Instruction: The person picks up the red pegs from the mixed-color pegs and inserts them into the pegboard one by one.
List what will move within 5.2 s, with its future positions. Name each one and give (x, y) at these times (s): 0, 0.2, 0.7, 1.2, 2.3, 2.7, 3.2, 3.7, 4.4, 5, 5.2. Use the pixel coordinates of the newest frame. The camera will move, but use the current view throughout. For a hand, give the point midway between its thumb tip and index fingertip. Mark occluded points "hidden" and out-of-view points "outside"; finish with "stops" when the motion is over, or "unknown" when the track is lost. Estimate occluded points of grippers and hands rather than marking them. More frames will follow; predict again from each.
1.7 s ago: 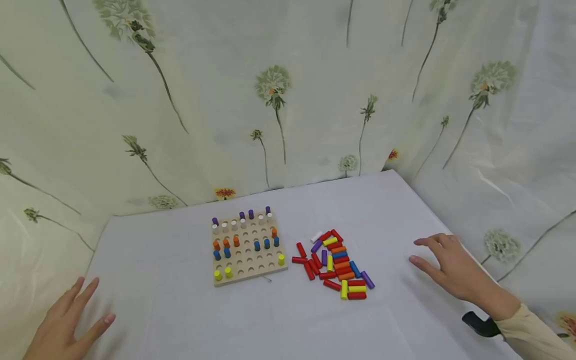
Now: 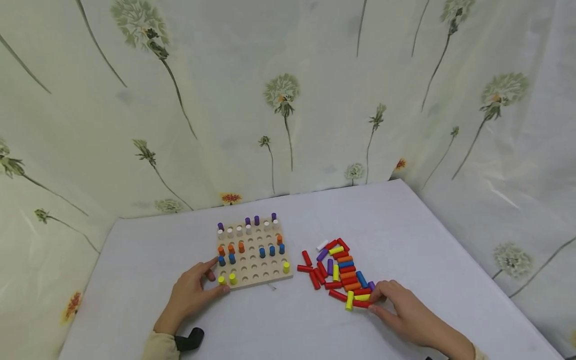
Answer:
red peg: (362, 304) (359, 296) (326, 265) (285, 250) (224, 266) (222, 270) hidden hidden hidden (221, 270) (221, 270)
right hand: (376, 301) (374, 295) (343, 262) (300, 244) (237, 256) (234, 259) (228, 267) (229, 266) (229, 266) (261, 249) (282, 246)

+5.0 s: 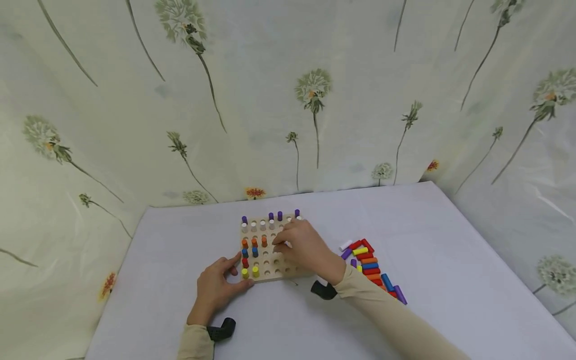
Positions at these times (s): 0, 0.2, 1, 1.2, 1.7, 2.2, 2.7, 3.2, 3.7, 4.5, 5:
red peg: hidden hidden hidden hidden hidden hidden (322, 247) (302, 237) (275, 246) (257, 262) (255, 263)
right hand: (285, 246) (307, 244) (328, 266) (328, 266) (329, 267) (329, 262) (331, 240) (314, 233) (289, 240) (270, 254) (263, 256)

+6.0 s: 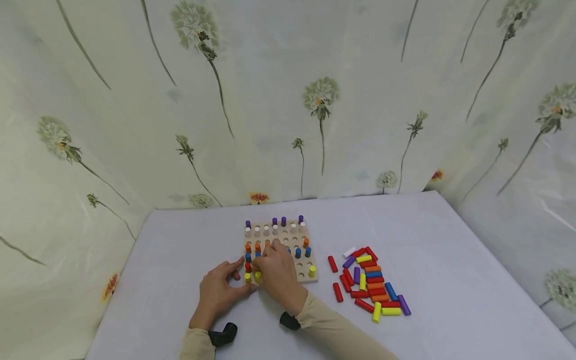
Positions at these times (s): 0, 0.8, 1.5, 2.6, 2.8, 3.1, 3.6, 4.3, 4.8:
red peg: (332, 264) (332, 264) (332, 264) (331, 256) (331, 253) (323, 254) (306, 249) (278, 262) (273, 266)
right hand: (265, 261) (286, 257) (337, 245) (336, 252) (338, 249) (334, 244) (321, 240) (292, 253) (287, 257)

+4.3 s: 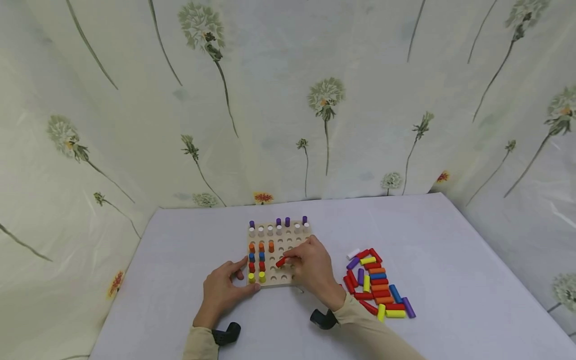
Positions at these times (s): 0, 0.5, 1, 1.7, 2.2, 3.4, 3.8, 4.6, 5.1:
red peg: (341, 293) (341, 293) (341, 293) (341, 293) (341, 293) (341, 293) (341, 297) (338, 280) (336, 269)
right hand: (296, 254) (291, 257) (285, 258) (281, 261) (280, 260) (340, 271) (337, 280) (337, 280) (337, 269)

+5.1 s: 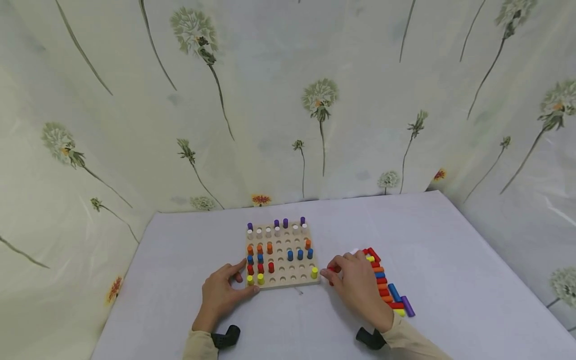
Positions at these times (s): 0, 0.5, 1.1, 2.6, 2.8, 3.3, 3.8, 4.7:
red peg: (333, 269) (322, 267) (304, 255) hidden hidden hidden hidden (281, 266)
right hand: (335, 269) (333, 259) (318, 248) (289, 264) (288, 262) (289, 261) (288, 261) (349, 246)

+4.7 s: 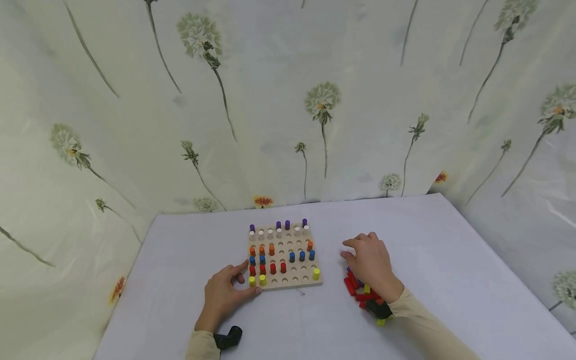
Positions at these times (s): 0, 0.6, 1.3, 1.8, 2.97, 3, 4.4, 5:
red peg: hidden hidden (372, 254) (373, 253) (376, 253) (376, 253) (381, 253) (354, 253)
right hand: (351, 248) (373, 242) (371, 251) (372, 251) (387, 246) (387, 246) (396, 244) (367, 245)

